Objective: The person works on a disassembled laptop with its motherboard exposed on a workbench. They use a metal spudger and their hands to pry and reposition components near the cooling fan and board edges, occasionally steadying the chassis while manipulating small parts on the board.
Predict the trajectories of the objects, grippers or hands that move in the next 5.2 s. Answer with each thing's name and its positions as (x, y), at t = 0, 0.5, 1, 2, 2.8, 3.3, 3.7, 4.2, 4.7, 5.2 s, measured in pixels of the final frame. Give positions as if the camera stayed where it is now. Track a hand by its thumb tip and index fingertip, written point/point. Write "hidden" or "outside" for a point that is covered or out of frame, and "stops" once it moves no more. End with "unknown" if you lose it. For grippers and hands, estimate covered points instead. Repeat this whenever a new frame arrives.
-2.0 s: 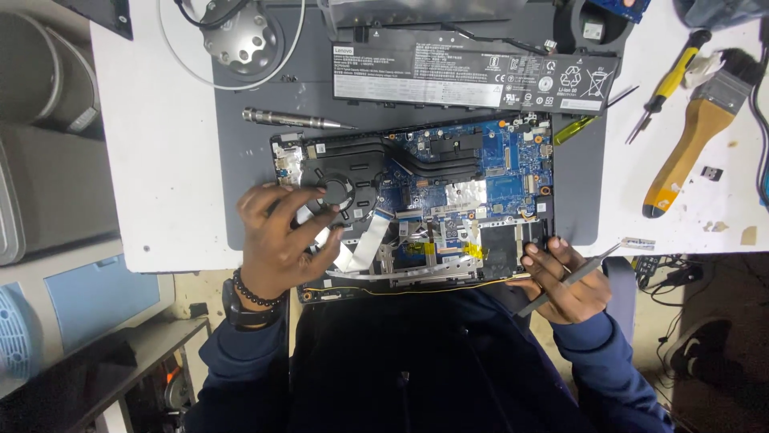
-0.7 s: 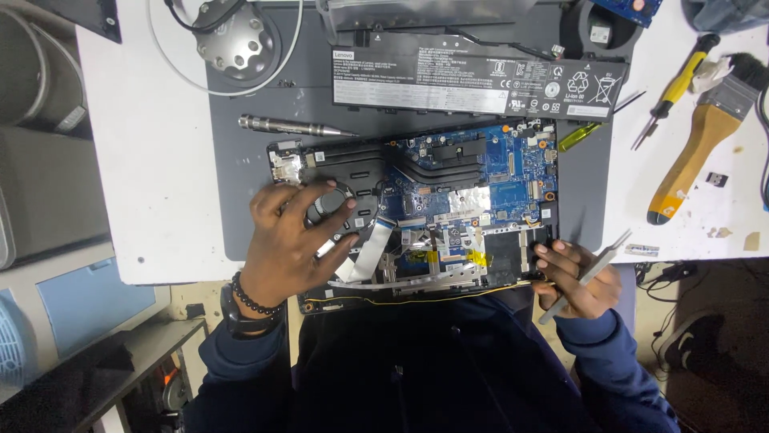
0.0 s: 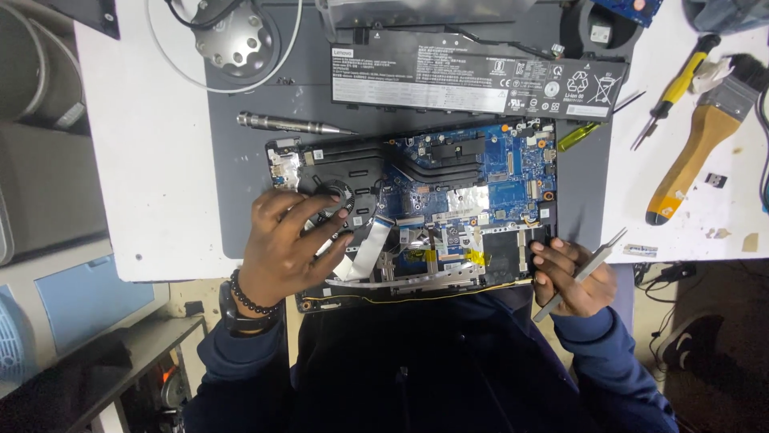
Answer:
left hand: (347, 232)/(346, 220) (335, 225)/(329, 223) (327, 218)/(314, 214) (342, 225)/(334, 189) (349, 237)/(350, 202) (344, 238)/(353, 210) (344, 239)/(352, 215) (342, 237)/(347, 220) (350, 242)/(351, 209) (349, 243)/(351, 210)

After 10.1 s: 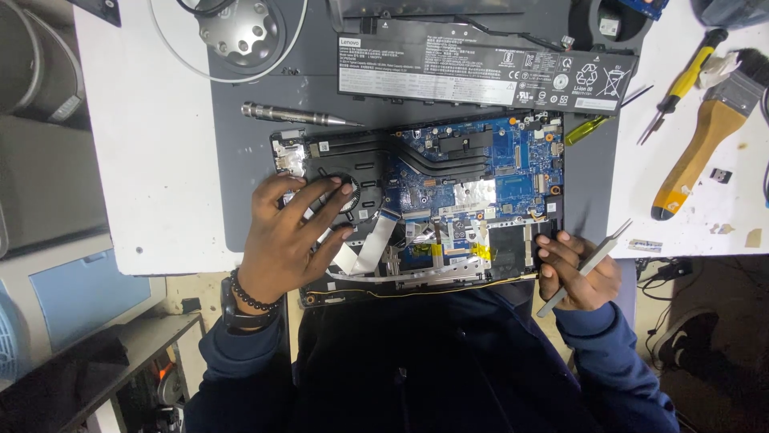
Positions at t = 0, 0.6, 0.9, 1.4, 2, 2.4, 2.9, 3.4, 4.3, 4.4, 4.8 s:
left hand: (349, 223)/(354, 191) (342, 224)/(351, 202) (345, 222)/(353, 194) (341, 222)/(356, 200) (343, 225)/(352, 201) (334, 218)/(338, 189) (339, 221)/(344, 191) (342, 226)/(348, 195) (337, 219)/(340, 187) stops

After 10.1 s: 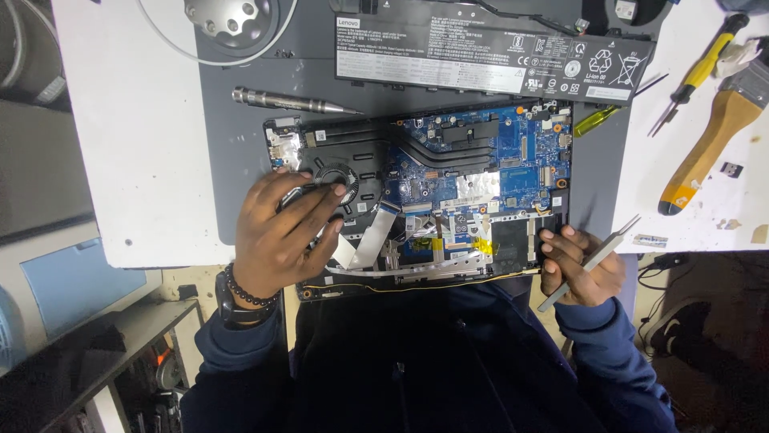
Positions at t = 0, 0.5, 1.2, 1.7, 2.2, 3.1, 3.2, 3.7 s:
left hand: (336, 216)/(347, 191) (337, 211)/(344, 187) (342, 220)/(342, 192) (342, 226)/(351, 200) (345, 227)/(353, 198) (343, 229)/(356, 217) (344, 231)/(361, 219) (339, 233)/(359, 213)

